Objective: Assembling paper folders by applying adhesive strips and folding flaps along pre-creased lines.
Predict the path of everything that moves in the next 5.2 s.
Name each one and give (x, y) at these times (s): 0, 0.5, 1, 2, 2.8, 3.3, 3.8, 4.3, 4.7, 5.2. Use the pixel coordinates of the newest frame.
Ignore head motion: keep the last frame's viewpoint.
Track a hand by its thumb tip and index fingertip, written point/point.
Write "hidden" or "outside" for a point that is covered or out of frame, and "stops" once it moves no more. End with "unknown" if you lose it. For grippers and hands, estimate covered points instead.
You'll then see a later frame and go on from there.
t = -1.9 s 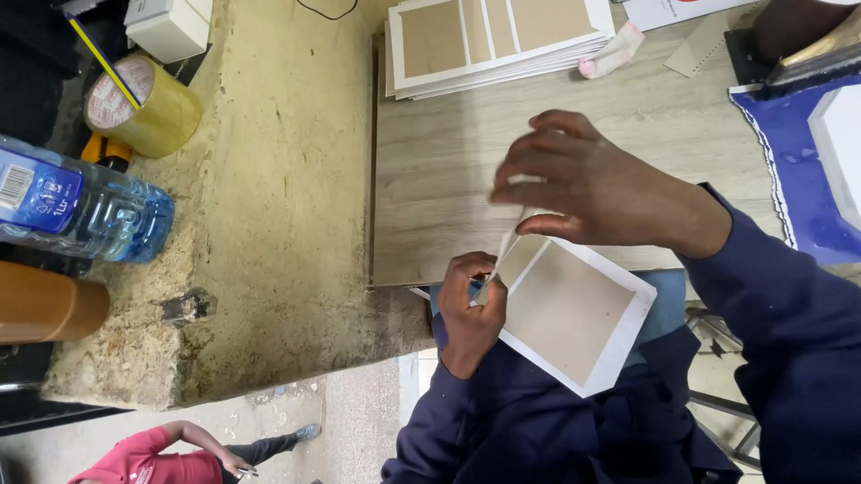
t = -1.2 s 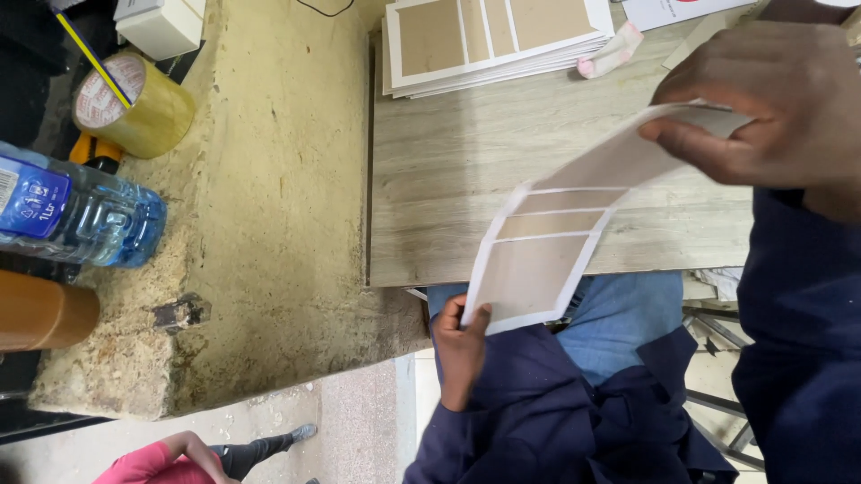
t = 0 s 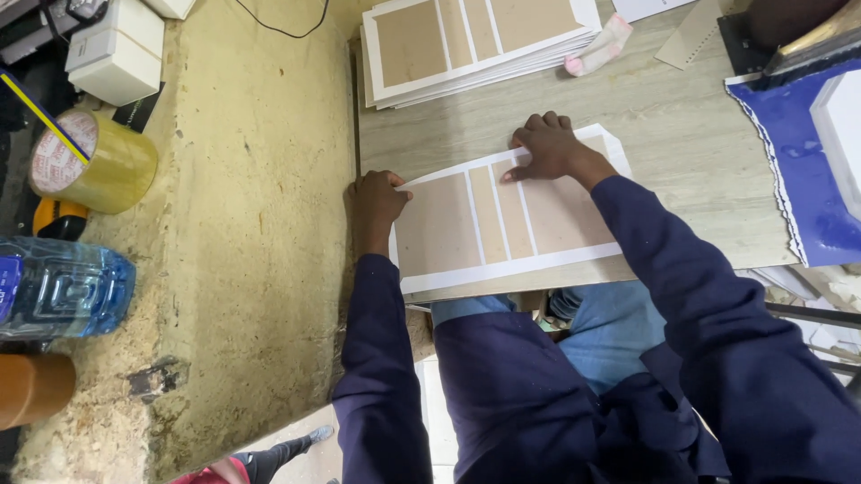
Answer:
left hand: (409, 192)/(403, 185) (476, 172)/(467, 166) (494, 178)/(495, 175) (497, 190)/(502, 176) (491, 197)/(480, 176) (467, 190)/(465, 165) (460, 191)/(453, 179) (455, 195)/(455, 189) (457, 196)/(451, 177) (424, 175)/(426, 175)
right hand: (509, 178)/(516, 149) (500, 184)/(508, 153) (505, 179)/(509, 164) (504, 176)/(508, 155) (506, 184)/(512, 170) (501, 181)/(518, 159) (505, 181)/(515, 162) (503, 179)/(515, 167) stops

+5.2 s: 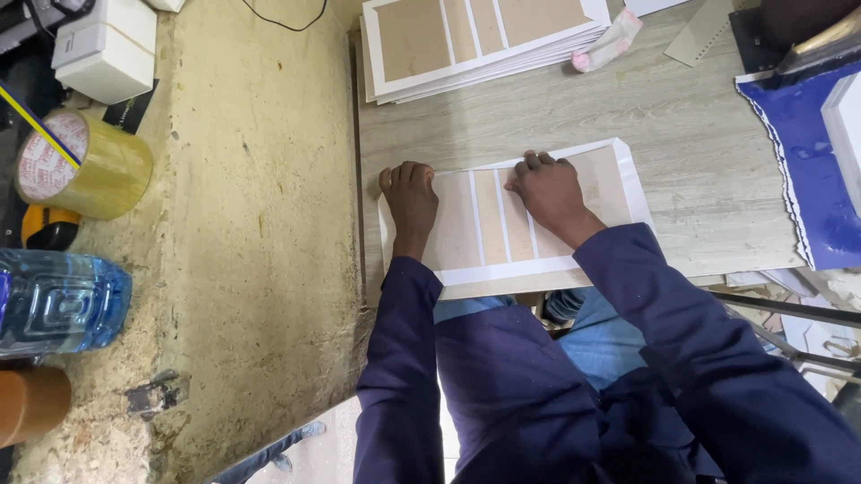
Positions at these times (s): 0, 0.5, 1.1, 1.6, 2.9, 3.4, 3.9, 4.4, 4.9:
small pink and white sock: (609, 44) (609, 44) (609, 44) (609, 44) (609, 44) (619, 35) (501, 147) (586, 128) (475, 160)
left hand: (427, 174)/(428, 174) (450, 176)/(438, 176) (473, 191)/(441, 163) (489, 191)/(460, 173) (479, 193)/(475, 160) (480, 189)/(480, 170) (481, 191)/(480, 172) (480, 189)/(480, 171) (448, 196)/(442, 175)
right hand: (511, 183)/(521, 170) (512, 181)/(523, 168) (511, 180)/(513, 162) (510, 180)/(518, 162) (579, 98)/(588, 82) (555, 92)/(565, 66) (499, 154)/(498, 147) (586, 142)/(592, 140) (481, 168)/(480, 164)

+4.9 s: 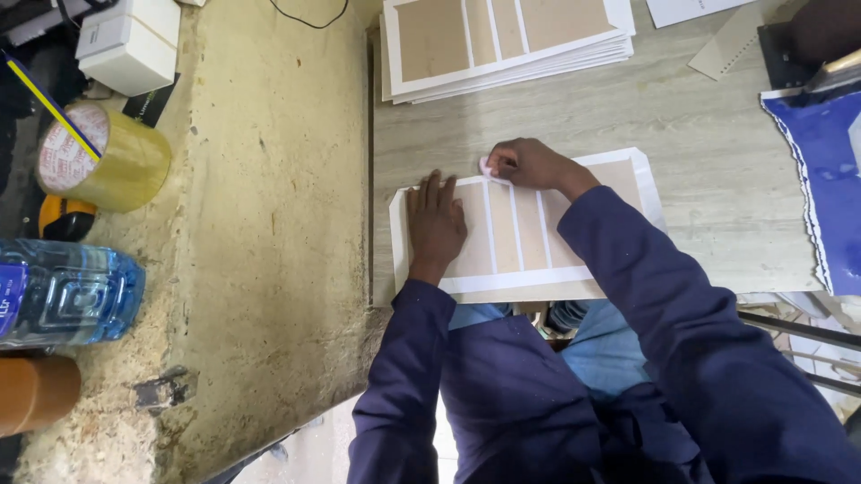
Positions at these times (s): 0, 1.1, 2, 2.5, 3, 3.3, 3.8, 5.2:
small pink and white sock: (487, 165) (566, 154) (469, 159) (394, 186) (541, 160) (662, 113) (707, 106) (707, 106)
left hand: (458, 201)/(453, 178) (438, 206)/(434, 188) (443, 205)/(440, 188) (455, 211)/(448, 209) (445, 214)/(446, 213) (443, 215)/(447, 219) (463, 228)/(458, 218) (476, 317)/(475, 357)
right hand: (492, 173)/(492, 169) (572, 165)/(574, 159) (472, 167)/(475, 166) (397, 195)/(397, 193) (551, 176)/(547, 171) (683, 121)/(668, 124) (606, 161)/(608, 149) (593, 198)/(599, 186)

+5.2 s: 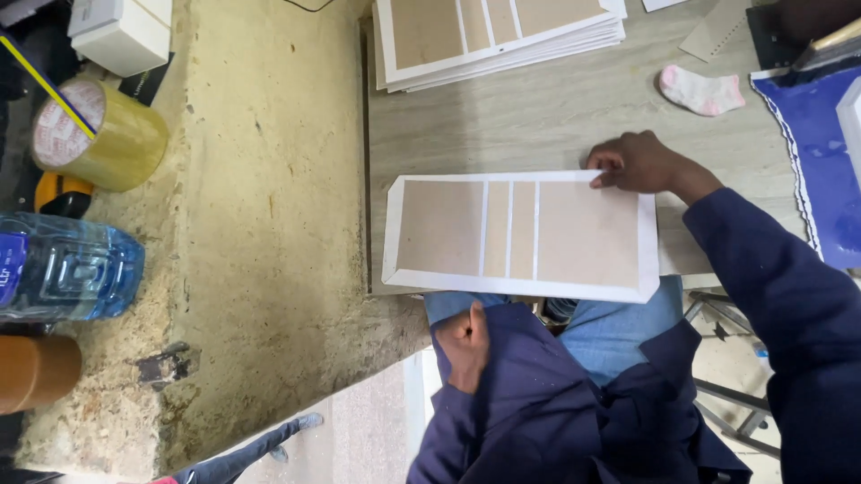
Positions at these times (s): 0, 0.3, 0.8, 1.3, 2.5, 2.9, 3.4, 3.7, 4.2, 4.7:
white-edged cardboard folder cover: (514, 233) (507, 263) (531, 266) (524, 253) (523, 256) (525, 257) (526, 260) (528, 262) stops
left hand: (475, 305)/(475, 345) (430, 298)/(420, 302) (472, 223)/(455, 191) (441, 159)/(451, 166) (444, 159)/(448, 161) (442, 161)/(447, 164) (444, 165)/(447, 156) (439, 163)/(444, 161) (443, 165)/(447, 173) (459, 161)/(457, 161)
right hand: (589, 186)/(594, 174) (602, 243)/(611, 228) (587, 147)/(576, 139) (569, 135)/(558, 128) (566, 131)/(561, 136) (564, 134)/(565, 147) stops

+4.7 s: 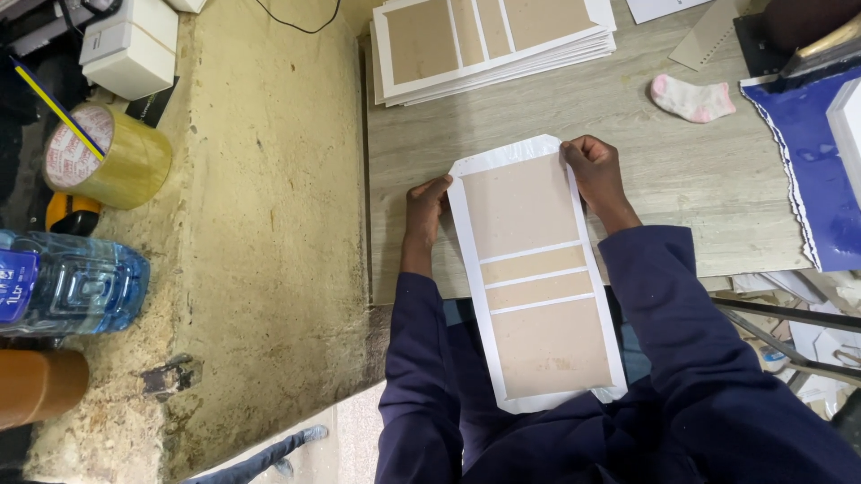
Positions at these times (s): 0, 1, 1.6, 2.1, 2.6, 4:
small pink and white sock: (691, 100) (691, 100) (691, 100) (691, 100) (691, 100) (552, 137)
left hand: (459, 172)/(458, 172) (452, 185)/(454, 176) (455, 192)/(459, 189) (471, 219)/(468, 187) (467, 214)/(470, 194) (464, 215)/(472, 203)
right hand: (565, 149)/(565, 159) (551, 159)/(545, 156) (472, 209)/(476, 178) (483, 208)/(480, 199) (485, 208)/(511, 176) (540, 175)/(539, 173)

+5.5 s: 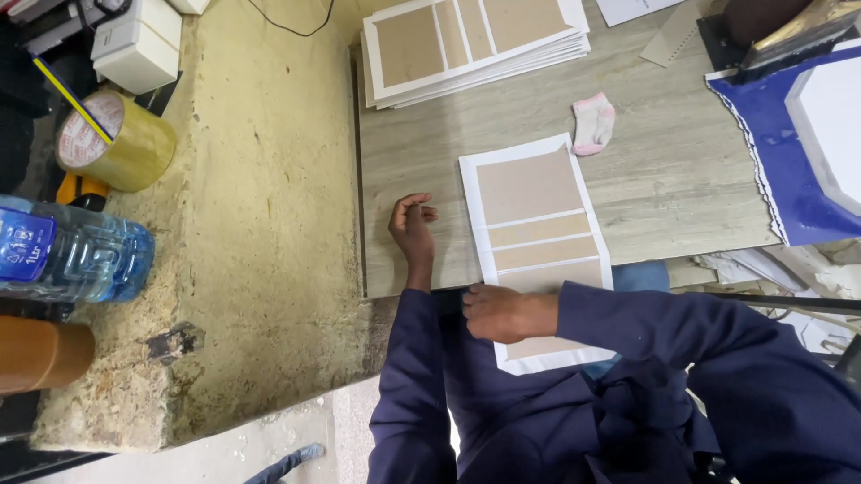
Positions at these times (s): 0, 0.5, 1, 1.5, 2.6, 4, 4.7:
white-edged cardboard folder cover: (540, 242) (504, 182) (508, 256) (513, 255) (513, 259) (520, 271) (522, 270)
left hand: (416, 206)/(424, 198) (420, 210)/(429, 202) (422, 184)/(431, 176) (424, 171)/(425, 165) (430, 175)/(427, 165) (443, 186)/(444, 181) (448, 187)/(455, 184)
right hand: (490, 329)/(492, 329) (597, 70)/(595, 71) (547, 163)/(541, 153) (536, 137)/(532, 130) (530, 141)/(535, 148) (535, 157)/(534, 156) (488, 195)/(491, 166)

